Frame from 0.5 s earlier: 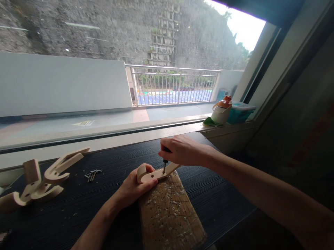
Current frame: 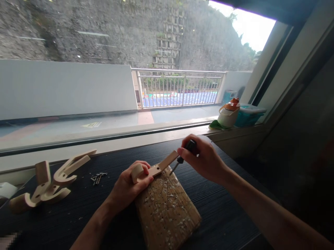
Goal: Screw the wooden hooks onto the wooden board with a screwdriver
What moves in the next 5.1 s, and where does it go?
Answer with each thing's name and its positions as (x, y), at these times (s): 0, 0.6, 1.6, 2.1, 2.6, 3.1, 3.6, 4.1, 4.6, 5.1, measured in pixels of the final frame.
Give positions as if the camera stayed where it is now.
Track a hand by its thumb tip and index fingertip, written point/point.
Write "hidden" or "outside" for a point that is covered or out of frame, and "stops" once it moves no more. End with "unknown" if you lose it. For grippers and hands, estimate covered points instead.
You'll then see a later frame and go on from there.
light wooden hook: (153, 171) (162, 170) (154, 175) stops
black-handled screwdriver: (182, 158) (196, 183) (170, 157) (162, 158) (163, 155) (164, 157) stops
worn wooden board: (166, 210) (172, 184) (170, 207) stops
left hand: (151, 177)/(148, 176) (152, 183)/(156, 184) (151, 181)/(154, 174) stops
right hand: (177, 152)/(182, 154) (193, 166)/(196, 177) (167, 150)/(171, 151) (158, 158)/(159, 156) (155, 155)/(163, 153) (159, 147)/(163, 149) (157, 153)/(161, 153) (156, 152)/(158, 152) (156, 152)/(161, 151) (158, 150)/(163, 149)

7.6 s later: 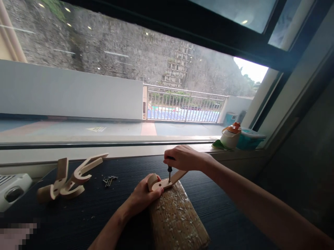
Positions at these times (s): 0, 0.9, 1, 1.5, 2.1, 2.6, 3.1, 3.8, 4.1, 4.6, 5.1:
right hand: (165, 161)/(168, 162) (167, 160)/(173, 162) (168, 160)/(174, 162) (171, 161)/(178, 163) (170, 163)/(175, 162) (171, 159)/(175, 163) (171, 163)/(171, 164) (172, 161)/(172, 162) (170, 159)/(174, 160) (171, 157)/(177, 162) (174, 160)/(177, 161)

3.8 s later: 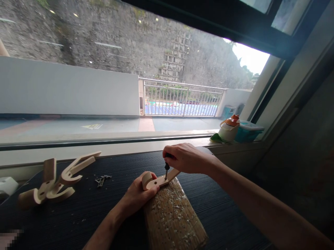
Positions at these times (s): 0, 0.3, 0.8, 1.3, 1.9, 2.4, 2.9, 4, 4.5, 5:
right hand: (167, 158)/(167, 159) (165, 156)/(169, 157) (165, 154)/(173, 159) (169, 157)/(172, 158) (171, 158)/(173, 160) (168, 158)/(173, 161) (165, 160)/(171, 161) (169, 162)/(170, 162) (168, 159)/(171, 161) (167, 159)/(175, 162)

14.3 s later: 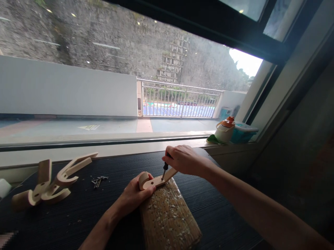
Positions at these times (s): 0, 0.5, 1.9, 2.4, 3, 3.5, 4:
right hand: (164, 158)/(171, 159) (163, 162)/(167, 163) (162, 154)/(166, 158) (165, 160)/(167, 161) (163, 156)/(162, 157) (161, 154)/(164, 157) (164, 154)/(165, 156)

